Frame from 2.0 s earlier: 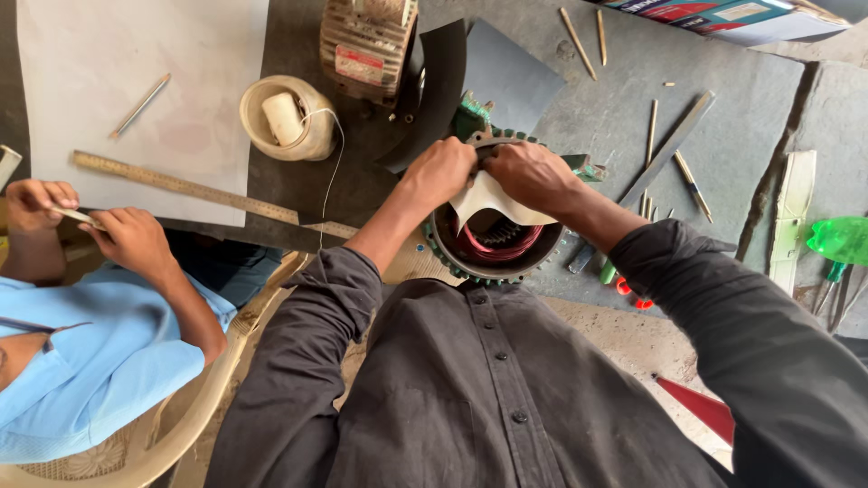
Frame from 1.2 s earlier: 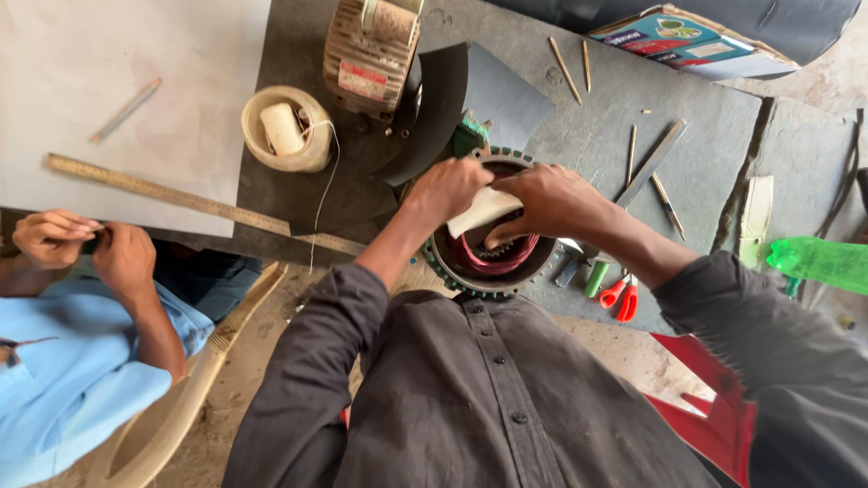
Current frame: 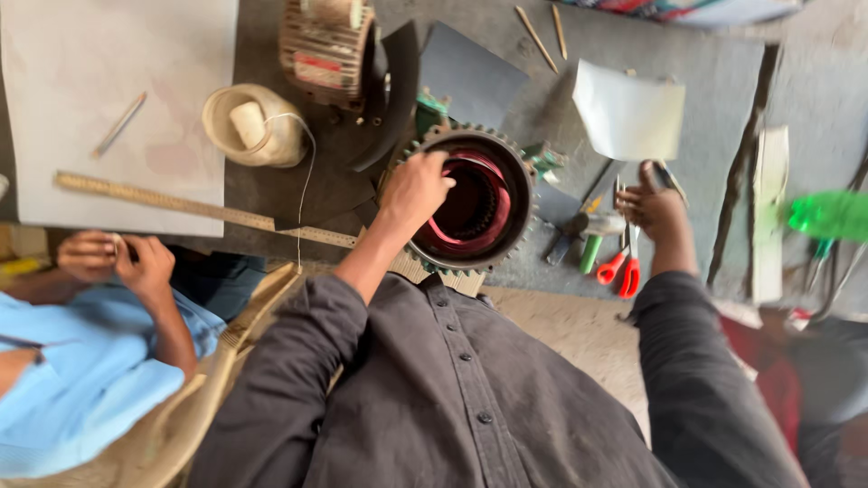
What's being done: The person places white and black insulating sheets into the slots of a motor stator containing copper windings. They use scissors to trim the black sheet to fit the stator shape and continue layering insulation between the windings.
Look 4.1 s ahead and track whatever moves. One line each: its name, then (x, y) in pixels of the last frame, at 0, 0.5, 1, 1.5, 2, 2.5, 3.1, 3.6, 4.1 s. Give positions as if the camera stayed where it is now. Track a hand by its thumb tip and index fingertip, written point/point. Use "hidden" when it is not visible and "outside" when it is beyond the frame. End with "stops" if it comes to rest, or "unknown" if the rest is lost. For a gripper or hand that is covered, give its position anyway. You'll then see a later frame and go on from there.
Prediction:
red-handled scissors: (625, 258) (640, 253) (635, 259) (638, 264) (556, 250) (523, 220) (528, 198) (530, 164) (508, 143)
left hand: (452, 179)/(440, 162) (446, 183)/(423, 185) (446, 186)/(423, 185) (464, 192)/(403, 167) (437, 192)/(414, 164) (425, 201)/(404, 175) (427, 202)/(401, 177) (430, 197)/(408, 177) (410, 206)/(402, 190)
right hand: (646, 166)/(626, 191) (605, 270)/(629, 269) (617, 273)/(636, 272) (619, 275)/(619, 277) (539, 290)/(571, 269) (528, 260)/(548, 241) (536, 222)/(556, 207) (551, 181)/(560, 160) (547, 143)/(536, 120)

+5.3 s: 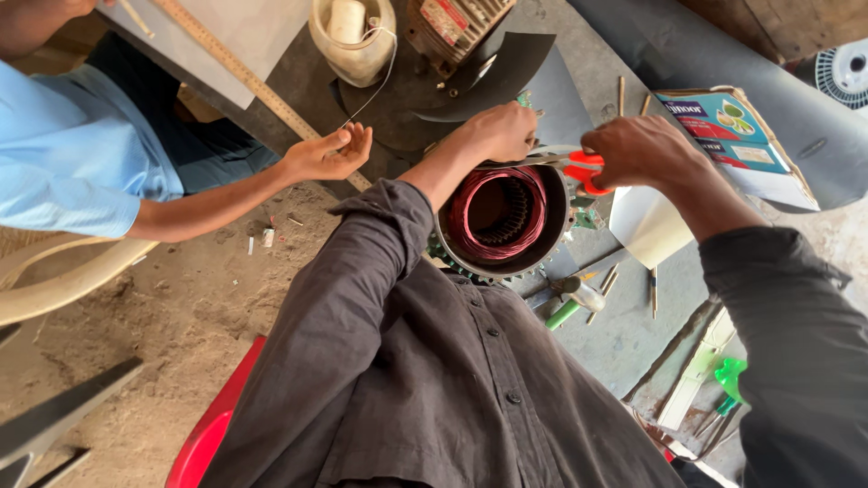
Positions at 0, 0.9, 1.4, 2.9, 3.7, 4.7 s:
white insulating sheet: (651, 224) (651, 224) (651, 224) (651, 224) (651, 224) (549, 251)
red-handled scissors: (567, 163) (559, 160) (580, 171) hidden (288, 79) (288, 79)
narrow black insulating strip: (532, 146) (529, 137) (538, 108) (369, 115) (372, 80) (372, 80)
left hand: (523, 143)/(516, 146) (525, 145)/(525, 143) (525, 115)/(522, 114) (374, 143)/(370, 135) (463, 122)/(443, 133) (532, 212)/(540, 185)
right hand: (590, 191)/(597, 160) (577, 177)/(578, 153) (598, 210)/(600, 173) (360, 182)/(349, 158) (632, 232)/(612, 250) (595, 292)/(599, 284)

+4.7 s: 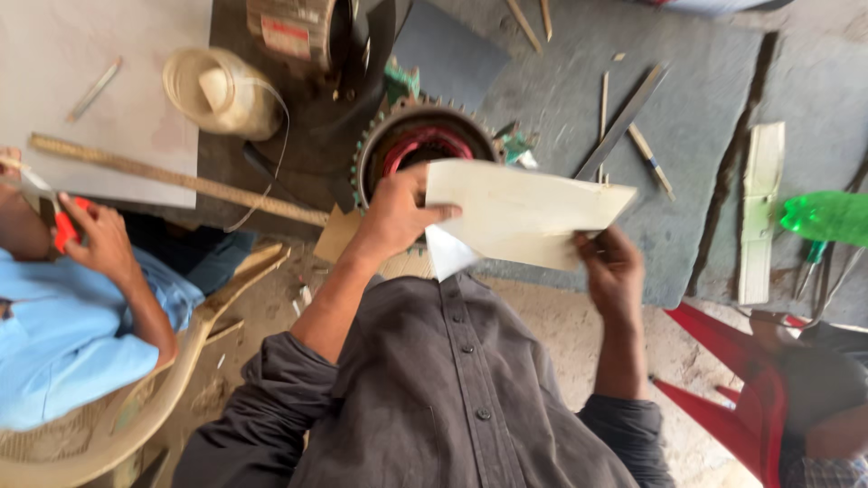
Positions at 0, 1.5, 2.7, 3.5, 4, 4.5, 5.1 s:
white insulating sheet: (522, 214) (311, 229) (408, 264) (416, 128) (239, 154) (276, 223) (413, 98)
green motor stator with copper windings: (426, 146) (452, 176) (491, 192) (444, 231) (414, 175) (433, 213) (429, 207)
left hand: (460, 211)/(458, 175) (345, 233)/(362, 237) (389, 232)/(413, 231) (420, 91)/(429, 115) (286, 168)/(294, 173) (324, 161)/(340, 171) (323, 126)/(334, 141)
right hand: (581, 236)/(581, 224) (524, 116)/(514, 118) (553, 139)/(549, 154) (488, 283)/(472, 290) (533, 172)/(530, 187) (510, 213)/(514, 220) (526, 227)/(533, 220)

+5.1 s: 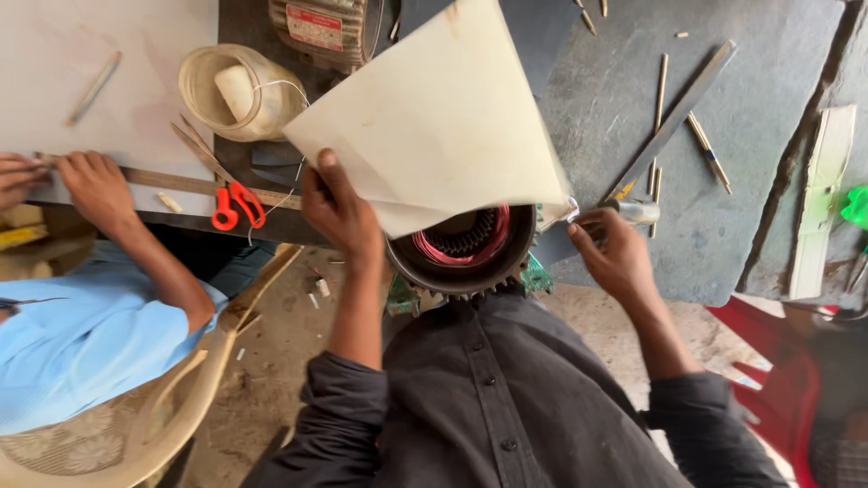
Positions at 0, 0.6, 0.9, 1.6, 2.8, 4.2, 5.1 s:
white insulating sheet: (434, 125) (644, 187) (621, 195) (644, 165) (592, 154) (619, 313) (565, 282)
left hand: (335, 161)/(349, 172) (607, 160)/(618, 111) (614, 145)/(580, 142) (571, 125)/(560, 113) (526, 162)/(514, 153) (579, 322)/(584, 315) (512, 246)/(527, 229)
right hand: (570, 239)/(578, 226) (622, 217)/(617, 194) (599, 256)/(602, 231) (738, 250)/(710, 240) (615, 200)/(596, 201) (617, 284)/(532, 264) (598, 352)/(547, 305)

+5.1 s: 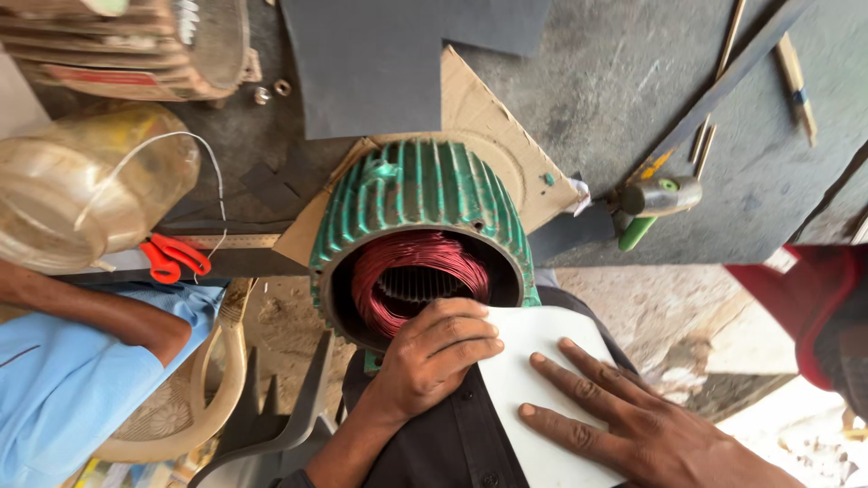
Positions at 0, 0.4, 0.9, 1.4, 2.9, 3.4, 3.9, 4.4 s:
white insulating sheet: (549, 393) (526, 376) (533, 335) (517, 312) (514, 342) (554, 312) (533, 327) (535, 339)
left hand: (478, 350)/(497, 340) (476, 310)/(475, 281) (463, 251)/(471, 231) (428, 242)/(427, 228) (467, 264)/(460, 263) (472, 245)/(453, 251) (458, 243)/(461, 229) (445, 236)/(456, 236)
right hand: (583, 461)/(527, 402) (613, 430)/(529, 361) (599, 397)/(549, 309) (578, 357)/(524, 285) (492, 282)/(485, 233) (550, 336)/(565, 306) (539, 355)/(545, 296) (446, 286)/(486, 232)

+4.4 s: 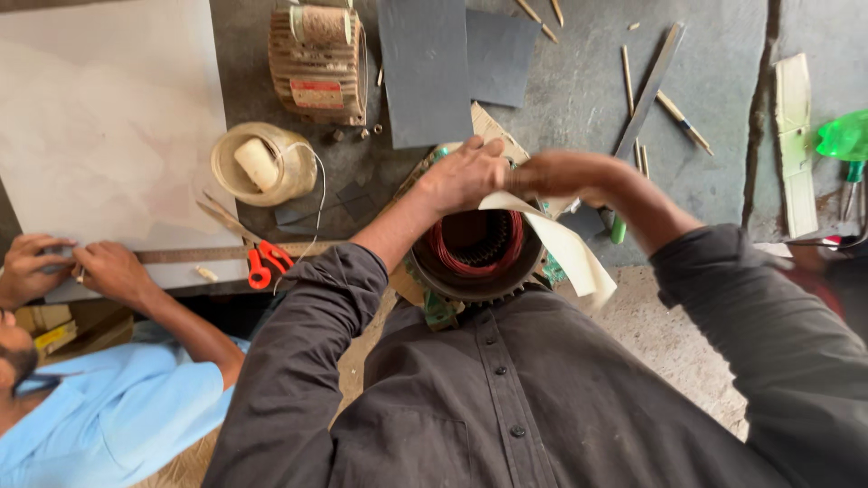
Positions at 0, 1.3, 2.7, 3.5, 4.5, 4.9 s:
white insulating sheet: (559, 247) (563, 252) (530, 259) (521, 251) (520, 249) (533, 247)
left hand: (490, 184)/(495, 189) (496, 188)/(502, 197) (494, 196)/(486, 201) (501, 238)/(506, 204) (488, 236)/(493, 212) (502, 236)/(501, 220)
right hand: (500, 185)/(512, 189) (559, 202)/(525, 194) (500, 212)/(508, 216) (506, 213)/(518, 197) (509, 225)/(510, 209) (516, 272)/(506, 220)

